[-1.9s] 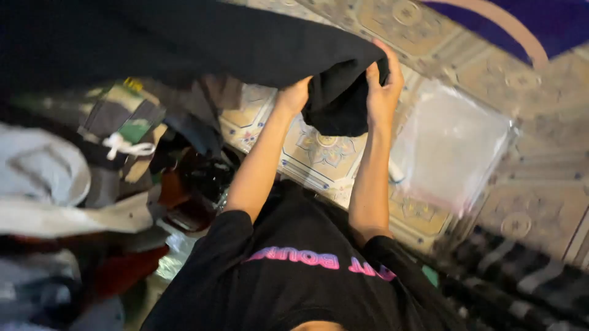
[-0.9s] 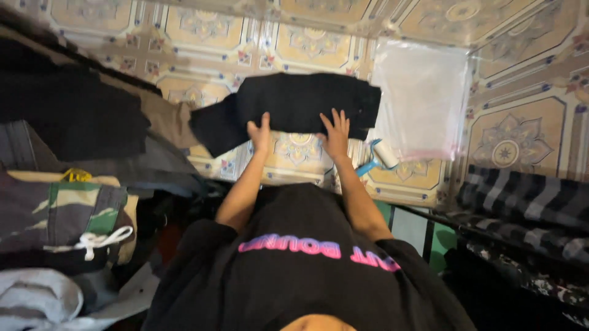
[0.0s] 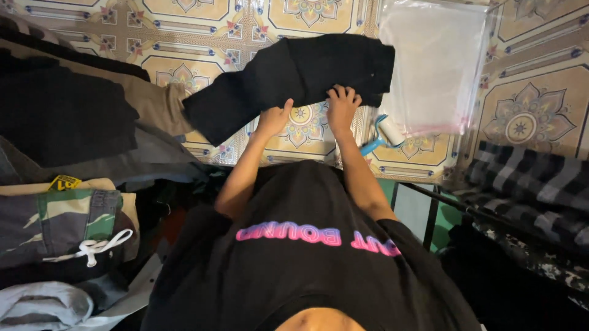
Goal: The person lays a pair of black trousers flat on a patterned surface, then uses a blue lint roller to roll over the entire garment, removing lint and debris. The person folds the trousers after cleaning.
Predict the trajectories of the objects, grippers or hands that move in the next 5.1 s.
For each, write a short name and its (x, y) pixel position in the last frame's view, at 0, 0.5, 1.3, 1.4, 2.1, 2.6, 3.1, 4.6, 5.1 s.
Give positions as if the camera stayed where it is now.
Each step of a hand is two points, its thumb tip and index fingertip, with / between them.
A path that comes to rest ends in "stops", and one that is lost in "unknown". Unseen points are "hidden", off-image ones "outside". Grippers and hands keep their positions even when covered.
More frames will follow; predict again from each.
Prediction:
black trousers: (290, 74) (295, 78) (317, 78) (317, 85) (314, 73) (287, 83) (304, 63) (327, 63) (319, 60)
left hand: (294, 101)/(285, 120) (281, 83)/(268, 58) (325, 115)/(327, 115) (299, 94)/(293, 90) (290, 68)/(284, 72) (283, 113)/(278, 111) (327, 71)/(320, 87) (300, 61)/(306, 29) (268, 57)/(266, 46)
right hand: (329, 100)/(328, 93) (330, 108)/(338, 106) (341, 52)/(346, 40) (348, 66)/(360, 50) (332, 82)/(350, 64) (305, 136)/(324, 116) (337, 82)/(356, 63) (358, 64)/(374, 48) (372, 90)/(375, 78)

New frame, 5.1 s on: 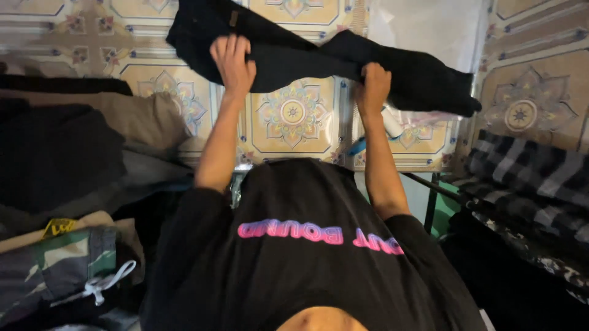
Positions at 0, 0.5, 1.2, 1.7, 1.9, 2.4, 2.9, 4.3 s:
black trousers: (304, 63) (297, 90) (298, 86) (267, 96) (250, 61) (254, 66) (271, 87) (270, 95)
blue lint roller: (385, 130) (385, 130) (385, 130) (385, 130) (385, 130) (385, 130) (396, 144) (391, 113)
left hand: (249, 64)/(246, 54) (252, 135)/(248, 128) (269, 56)/(271, 44) (244, 5)/outside (305, 103)/(299, 82) (294, 97)/(296, 77) (344, 142)/(353, 122) (351, 146)/(353, 151)
right hand: (363, 87)/(365, 76) (349, 127)/(347, 116) (336, 73)/(341, 55) (350, 16)/outside (331, 93)/(333, 73) (368, 126)/(378, 118) (374, 130)/(385, 122) (380, 114)/(378, 96)

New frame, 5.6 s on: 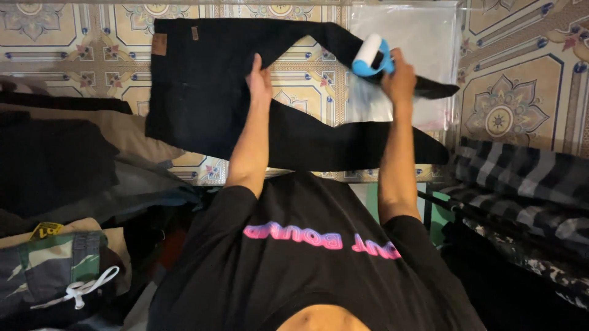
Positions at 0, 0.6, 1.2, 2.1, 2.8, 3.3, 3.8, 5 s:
black trousers: (239, 92) (266, 71) (261, 100) (255, 90) (253, 99) (250, 99) (246, 106) (240, 112)
blue lint roller: (373, 58) (335, 48) (277, 69) (206, 43) (111, 33) (128, 20) (117, 23) (95, 14)
left hand: (257, 54)/(260, 53) (289, 94)/(290, 104) (292, 108)/(293, 88) (265, 108)/(263, 91) (235, 98)/(229, 80) (233, 97)/(220, 76) (234, 98)/(200, 76) (225, 92)/(193, 79)
right hand: (389, 73)/(389, 56) (350, 66)/(364, 56) (313, 91)/(323, 82) (272, 65)/(273, 48) (269, 86)/(269, 67) (248, 59)/(246, 41) (231, 66)/(226, 43) (212, 64)/(206, 44)

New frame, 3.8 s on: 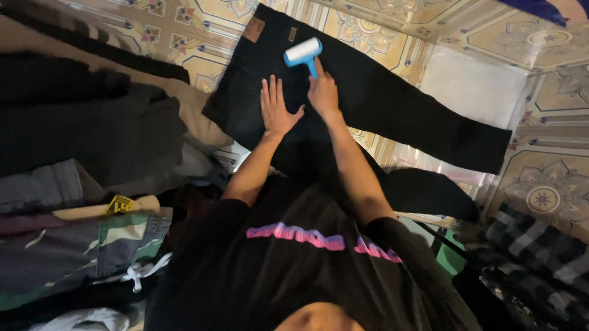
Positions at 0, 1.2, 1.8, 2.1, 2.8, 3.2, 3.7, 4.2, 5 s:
black trousers: (313, 120) (306, 124) (326, 112) (326, 110) (325, 108) (332, 108) (320, 100) (334, 97) (348, 103)
blue lint roller: (305, 55) (287, 47) (265, 53) (257, 47) (266, 46) (275, 9) (364, 94) (387, 99) (417, 105)
left hand: (303, 107)/(279, 78) (297, 100)/(271, 79) (272, 86)/(246, 70) (270, 85)/(246, 72) (266, 85)/(250, 72) (282, 78)/(281, 57) (286, 71)/(280, 48) (331, 101)/(334, 84) (360, 114)/(364, 101)
right hand: (312, 77)/(315, 54) (295, 70)/(296, 49) (278, 70)/(274, 51) (271, 68)/(267, 49) (281, 72)/(280, 51) (278, 39)/(285, 17) (357, 120)/(371, 102) (374, 125)/(391, 108) (406, 128)/(422, 114)

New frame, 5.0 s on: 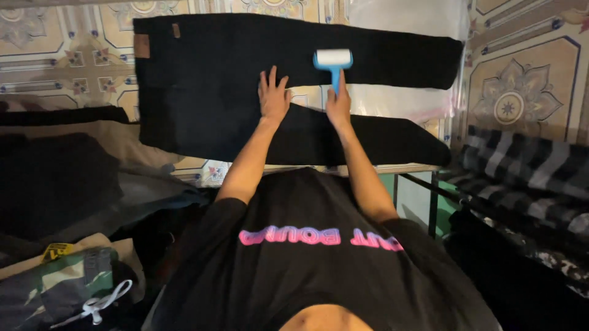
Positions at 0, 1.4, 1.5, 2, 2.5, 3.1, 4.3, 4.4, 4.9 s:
black trousers: (271, 85) (265, 97) (266, 96) (262, 91) (263, 99) stops
blue lint roller: (333, 62) (331, 47) (340, 51) (340, 68) (350, 95) (371, 96) (392, 85) (385, 102) (395, 88)
left hand: (288, 91)/(286, 76) (308, 86)/(303, 66) (303, 85)/(297, 64) (300, 83)/(290, 63) (301, 101)/(305, 82) stops
right hand: (332, 88)/(342, 69) (332, 75)/(342, 55) (339, 78)/(350, 60) (335, 95)/(348, 77) (345, 120)/(356, 102) (363, 121)/(376, 105) (382, 107)/(398, 90) (377, 123)/(392, 108) (389, 109)/(402, 94)

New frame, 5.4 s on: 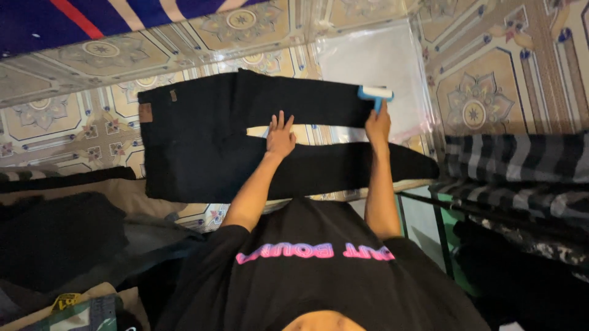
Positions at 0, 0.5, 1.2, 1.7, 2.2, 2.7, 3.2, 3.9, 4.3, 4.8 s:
black trousers: (258, 140) (256, 142) (259, 135) (259, 142) (256, 141) (254, 129) (257, 126) (256, 125) stops
blue lint roller: (375, 96) (366, 100) (386, 87) (361, 102) (344, 125) (335, 108) (349, 113) (335, 121) (328, 100) (309, 113)
left hand: (293, 135)/(293, 115) (298, 143)/(293, 127) (289, 116)/(288, 115) (320, 151)/(313, 140) (298, 142)/(293, 146) (246, 127)/(230, 144) (294, 158)/(286, 138) (282, 158)/(286, 149) (286, 160)/(290, 150) (287, 155)/(289, 150)
right hand: (374, 110)/(384, 97) (361, 121)/(372, 114) (396, 100)/(392, 107) (366, 131)/(366, 126) (358, 144)/(364, 137) (359, 131)/(360, 118) (350, 135)/(362, 125) (337, 134)/(344, 127) (330, 113)/(334, 107) (313, 128)/(317, 119)

